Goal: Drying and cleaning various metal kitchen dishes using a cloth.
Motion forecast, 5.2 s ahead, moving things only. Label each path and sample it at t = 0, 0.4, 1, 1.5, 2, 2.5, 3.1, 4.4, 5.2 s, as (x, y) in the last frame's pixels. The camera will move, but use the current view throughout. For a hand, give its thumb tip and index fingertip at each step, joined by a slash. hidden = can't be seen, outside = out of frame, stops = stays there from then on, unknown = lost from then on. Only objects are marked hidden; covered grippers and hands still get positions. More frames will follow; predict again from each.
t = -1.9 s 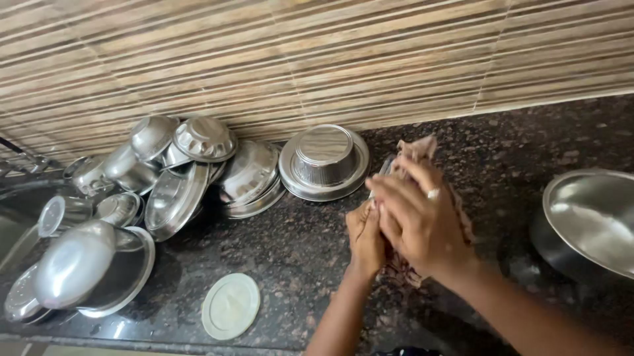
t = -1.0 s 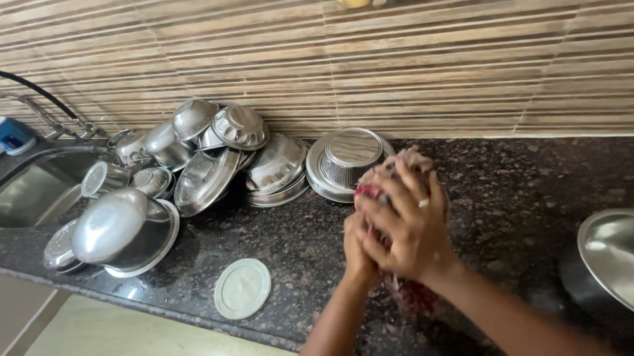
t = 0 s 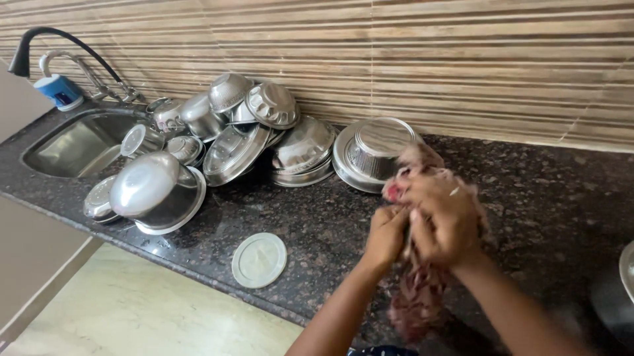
round steel container: (406, 199) (424, 202) (404, 192) (370, 215) (365, 255) (371, 248) (373, 249) (363, 238) (367, 235)
pink and maroon patterned cloth: (426, 242) (446, 251) (445, 264) (481, 245) (379, 242) (389, 248) (387, 245) (371, 231) (370, 228)
left hand: (410, 206)/(423, 216) (377, 201)/(393, 210) (409, 242)/(412, 235) (341, 242)/(348, 243) (345, 279)/(349, 268) (370, 293)/(337, 218) (369, 290)/(340, 220) (363, 278)/(332, 211) (367, 275)/(336, 209)
right hand: (420, 206)/(406, 199) (477, 179)/(452, 181) (503, 212)/(477, 212) (512, 207)/(508, 197) (374, 240)/(381, 213) (366, 271)/(346, 257) (367, 255)/(365, 223) (359, 257)/(353, 259) (371, 256)/(373, 253)

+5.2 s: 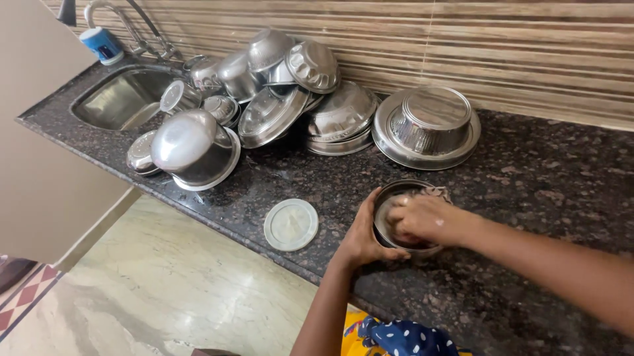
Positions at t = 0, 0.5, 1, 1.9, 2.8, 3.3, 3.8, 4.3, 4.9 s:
round steel container: (408, 217) (411, 214) (416, 213) (399, 217) (406, 213) (411, 210) (416, 192) stops
pink and maroon patterned cloth: (411, 210) (410, 210) (409, 231) (436, 217) (440, 223) (485, 255) (465, 193) (436, 191) (437, 186)
left hand: (405, 257)/(376, 186) (410, 254)/(377, 188) (410, 255)/(375, 187) (407, 254)/(370, 189) (406, 252)/(376, 191) (404, 250)/(397, 230) (384, 190)/(412, 203) (363, 195)/(403, 181) (382, 202)/(391, 210)
right hand: (409, 238)/(411, 236) (401, 214)/(405, 197) (387, 228)/(397, 200) (428, 177)/(429, 149) (399, 219)/(407, 206) (486, 199)/(458, 196) (428, 236)/(428, 208) (402, 183)/(404, 157) (455, 150)/(439, 143)

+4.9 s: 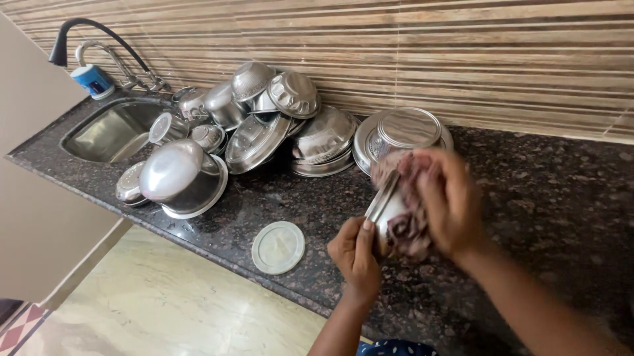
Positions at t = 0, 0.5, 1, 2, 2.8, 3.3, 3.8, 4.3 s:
round steel container: (392, 210) (397, 223) (399, 206) (436, 213) (412, 233) (408, 203) (414, 194) (425, 238)
pink and maroon patterned cloth: (416, 203) (422, 240) (447, 211) (473, 215) (442, 211) (431, 251) (428, 264) (472, 216)
left hand: (364, 220)/(374, 227) (362, 224)/(362, 247) (365, 212)/(373, 238) (384, 221)/(405, 218) (387, 204)/(389, 233) (349, 219)/(364, 227) (375, 233)/(393, 217) (393, 214)/(412, 218)
right hand: (429, 169)/(415, 162) (415, 195)/(409, 191) (402, 246)/(396, 235) (500, 197)/(470, 157) (427, 221)/(405, 213) (462, 194)/(446, 181) (446, 208)/(435, 189) (454, 235)/(441, 191)

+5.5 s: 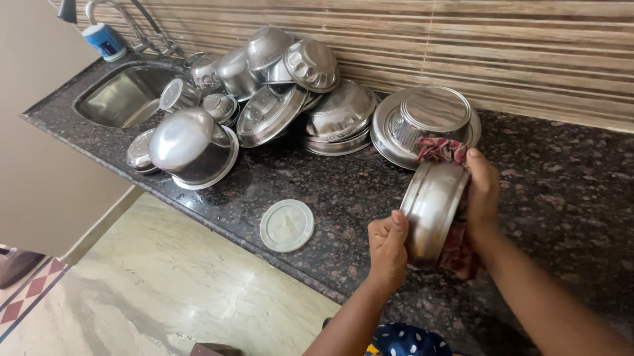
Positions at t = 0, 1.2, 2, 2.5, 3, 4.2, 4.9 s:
round steel container: (433, 213) (385, 205) (432, 233) (433, 217) (400, 209) (401, 206) (409, 204)
pink and maroon patterned cloth: (458, 208) (487, 215) (467, 232) (467, 257) (444, 220) (409, 278) (425, 269)
left hand: (396, 213)/(403, 246) (374, 199)/(383, 217) (406, 220)/(417, 252) (375, 202)/(392, 205) (398, 216)/(376, 194) (378, 206)/(362, 177) (383, 197)/(377, 168)
right hand: (477, 155)/(458, 165) (548, 175)/(522, 174) (465, 190)/(453, 180) (497, 219)/(475, 222) (462, 176)/(488, 163) (384, 240)/(380, 226) (399, 239)/(376, 219)

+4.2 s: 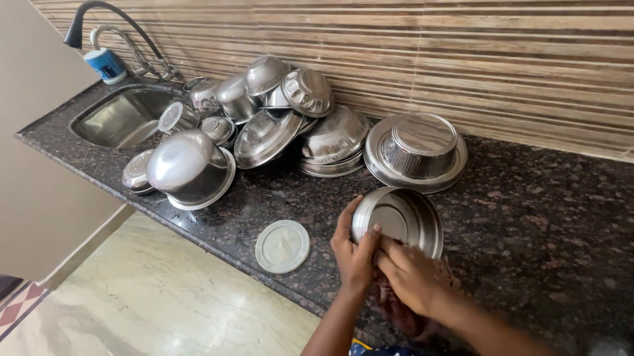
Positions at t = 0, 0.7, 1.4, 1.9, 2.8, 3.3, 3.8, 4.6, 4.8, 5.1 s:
round steel container: (398, 225) (405, 224) (407, 222) (389, 222) (401, 225) (409, 227) (486, 236) outside outside outside
pink and maroon patterned cloth: (406, 297) (422, 287) (416, 295) (400, 274) (386, 215) (433, 190) (485, 299) outside outside (494, 344)
left hand: (376, 226)/(360, 198) (381, 217)/(375, 189) (397, 234)/(386, 193) (352, 192)/(336, 179) (336, 203)/(376, 190) (406, 227)/(407, 235) (513, 283)/(476, 280) outside outside outside
right hand: (382, 259)/(377, 245) (397, 258)/(374, 238) (412, 258)/(408, 233) (407, 261)/(401, 228) (371, 261)/(376, 222) (457, 179)/(441, 185) (512, 250)/(481, 243) outside outside/(551, 350) outside/(568, 344)

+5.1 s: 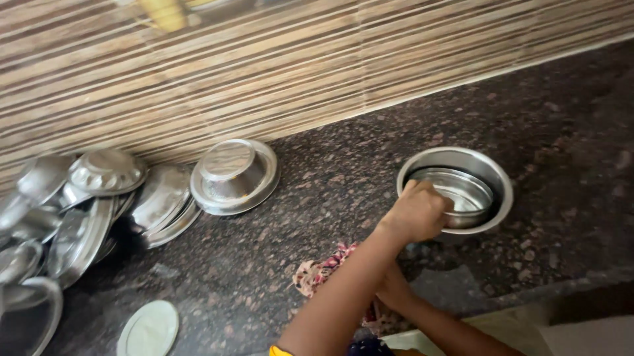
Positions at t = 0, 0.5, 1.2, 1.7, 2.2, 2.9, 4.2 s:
pink and maroon patterned cloth: (332, 279) (357, 280) (353, 278) (344, 244) (244, 260) (235, 214) (243, 262)
ribbed steel bowl: (233, 171) (233, 171) (237, 174) (262, 218) (253, 224) (252, 217) (231, 222)
left hand: (445, 218)/(444, 215) (356, 189)/(357, 185) (233, 197)/(228, 169) (203, 225)/(209, 219) (163, 242)/(182, 220) (191, 238)/(176, 211) (168, 242)/(151, 216)
right hand: (364, 272)/(368, 246) (364, 257)/(357, 254) (370, 256)/(364, 255) (373, 203)/(365, 199) (220, 259)/(202, 240) (234, 216)/(220, 199) (258, 275)/(235, 259)

